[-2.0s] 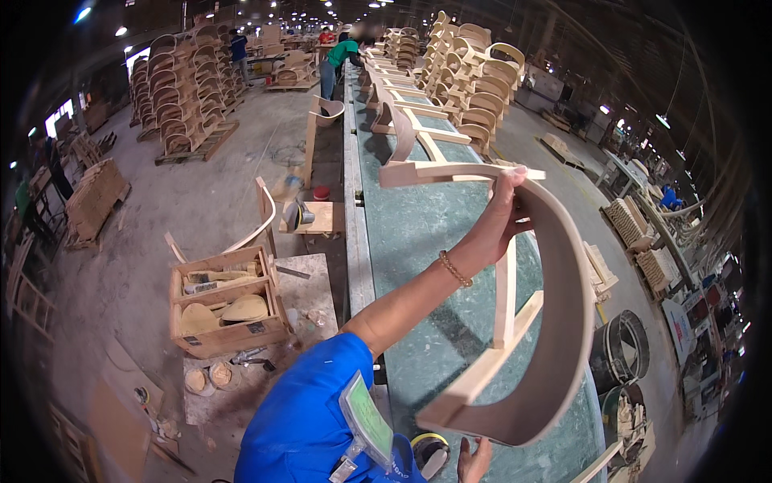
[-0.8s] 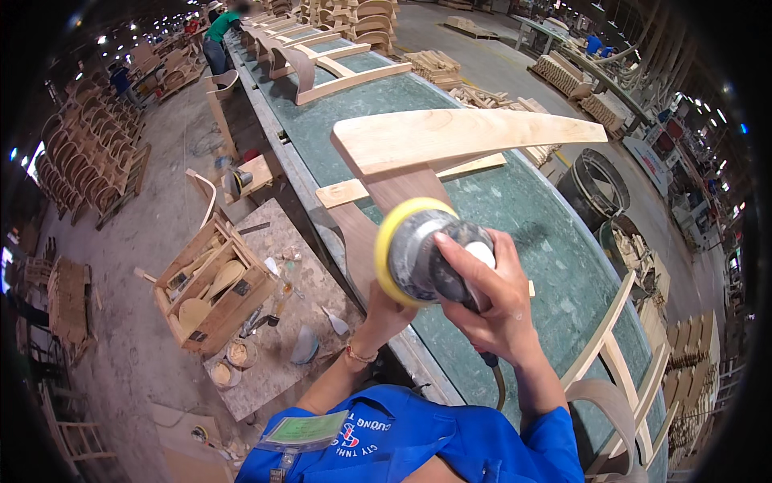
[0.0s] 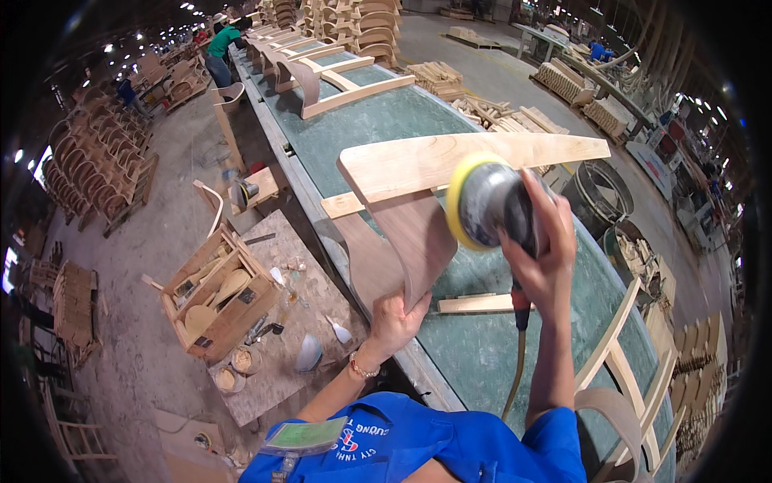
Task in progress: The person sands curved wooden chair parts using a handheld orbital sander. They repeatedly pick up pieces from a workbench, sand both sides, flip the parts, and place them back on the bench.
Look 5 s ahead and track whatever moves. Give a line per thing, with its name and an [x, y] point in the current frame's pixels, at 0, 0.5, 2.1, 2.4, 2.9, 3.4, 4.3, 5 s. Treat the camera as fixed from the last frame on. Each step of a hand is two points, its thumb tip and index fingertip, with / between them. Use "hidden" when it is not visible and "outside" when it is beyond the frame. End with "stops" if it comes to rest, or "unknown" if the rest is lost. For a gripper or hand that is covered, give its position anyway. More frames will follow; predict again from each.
wooden chair back frame with curved backrest: [410, 205] [417, 239] [414, 259] [408, 241] [403, 201] [386, 167] [435, 160] [393, 198]
orbital sander with yellow pad: [495, 205] [381, 138] [367, 156] [430, 177] [483, 353] [494, 372] stops
small white glue bottle: [340, 332] [340, 332] [340, 332] [340, 332] hidden hidden [368, 331] [490, 202]
left hand: [428, 296]/[421, 288] [432, 303]/[426, 297] [425, 303]/[417, 297] [420, 296]/[411, 287] [418, 276]/[408, 268] [355, 180]/[357, 174] [368, 201]/[356, 187] [381, 293]/[379, 288]
right hand: [505, 238]/[525, 175] [395, 166]/[371, 91] [379, 189]/[343, 123] [449, 197]/[424, 135] [489, 362]/[503, 330] [373, 340]/[381, 327] [358, 327]/[364, 319] [511, 237]/[528, 225]

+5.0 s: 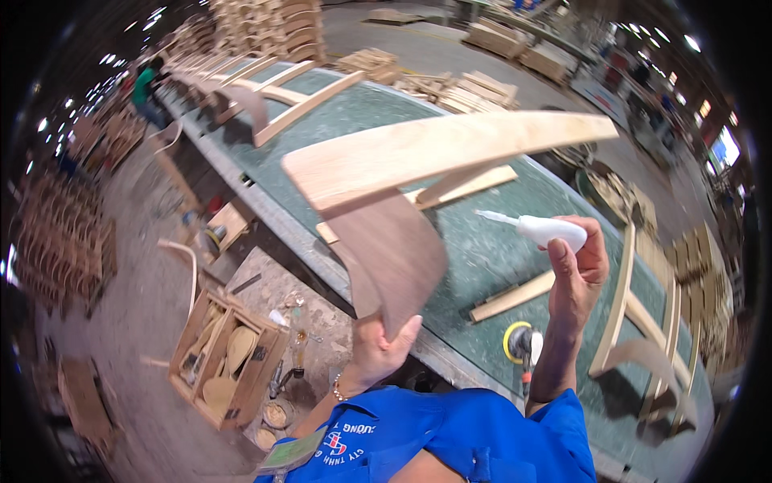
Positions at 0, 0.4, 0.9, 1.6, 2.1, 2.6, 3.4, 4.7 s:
wooden chair back frame with curved backrest: [392, 217] [388, 225] [387, 226] [378, 207] [383, 202] [383, 200] [363, 147] [396, 207]
orbital sander with yellow pad: [522, 344] [522, 344] [522, 344] [522, 344] [522, 344] [522, 344] [522, 344] [530, 306]
small white glue bottle: [549, 232] [428, 188] [415, 188] [434, 143] [335, 144] [332, 147] [401, 351] [328, 364]
left hand: [412, 321]/[407, 316] [424, 327]/[416, 322] [423, 326]/[414, 323] [413, 310]/[408, 303] [407, 288]/[402, 279] [415, 298]/[408, 285] [366, 201]/[362, 196] [413, 294]/[407, 277]
right hand: [545, 242]/[556, 224] [434, 203]/[451, 181] [425, 203]/[441, 181] [446, 160]/[452, 136] [353, 161]/[357, 138] [348, 160]/[359, 139] [402, 352]/[404, 351] [534, 313]/[548, 267]

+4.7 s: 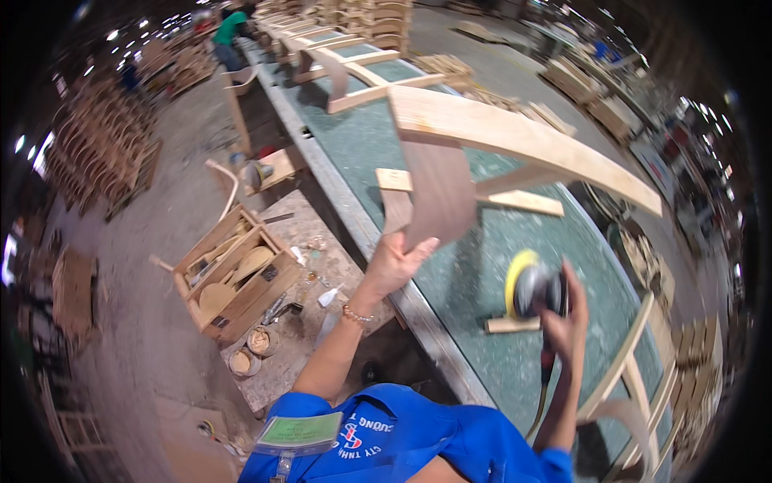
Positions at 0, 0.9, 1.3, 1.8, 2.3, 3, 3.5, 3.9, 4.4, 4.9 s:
wooden chair back frame with curved backrest: [444, 163] [457, 188] [450, 188] [455, 189] [457, 207] [456, 205] [464, 233] [461, 218] [439, 215] [475, 235]
orbital sander with yellow pad: [536, 290] [427, 85] [531, 182] [559, 195] [407, 116] [543, 203] [431, 139] [419, 107] [521, 248] [560, 232]
left hand: [436, 239]/[435, 228] [444, 260]/[436, 252] [444, 268]/[438, 261] [446, 273]/[440, 261] [449, 276]/[442, 267] [451, 291]/[445, 285] [455, 301]/[449, 291] [452, 299]/[447, 287] [458, 307]/[456, 298] [462, 316]/[461, 305]
right hand: [537, 308]/[560, 266] [416, 92]/[407, 36] [514, 183]/[509, 124] [544, 190]/[546, 135] [420, 134]/[396, 71] [532, 203]/[534, 146] [440, 152]/[412, 92] [425, 135]/[412, 58] [521, 268]/[503, 206] [553, 235]/[564, 179]

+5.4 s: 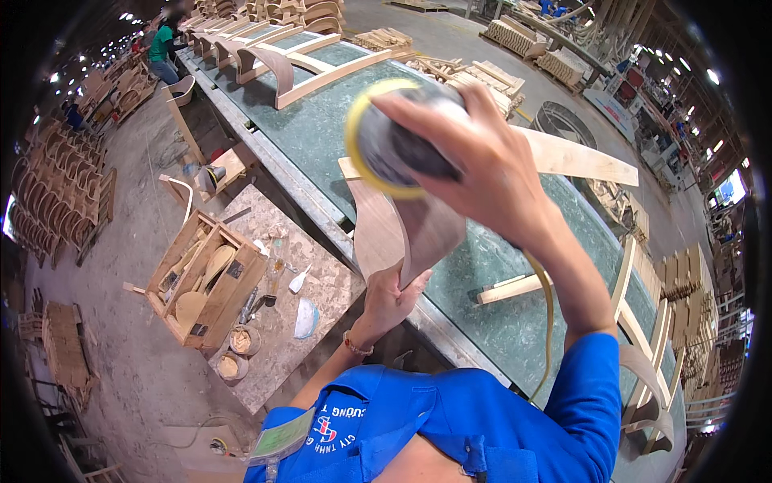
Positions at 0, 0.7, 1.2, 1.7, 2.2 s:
wooden chair back frame with curved backrest: [428, 217] [424, 188] [428, 198] [439, 247] [432, 251]
orbital sander with yellow pad: [404, 136] [525, 170] [508, 149] [532, 369] [536, 373]
left hand: [426, 271]/[422, 262] [431, 273]/[426, 268] [437, 277]/[431, 265] [484, 269]/[482, 247] [446, 283]/[435, 266]
right hand: [420, 164]/[381, 106] [513, 189]/[516, 124] [505, 168]/[510, 103] [536, 340]/[562, 319] [573, 239]/[578, 223]

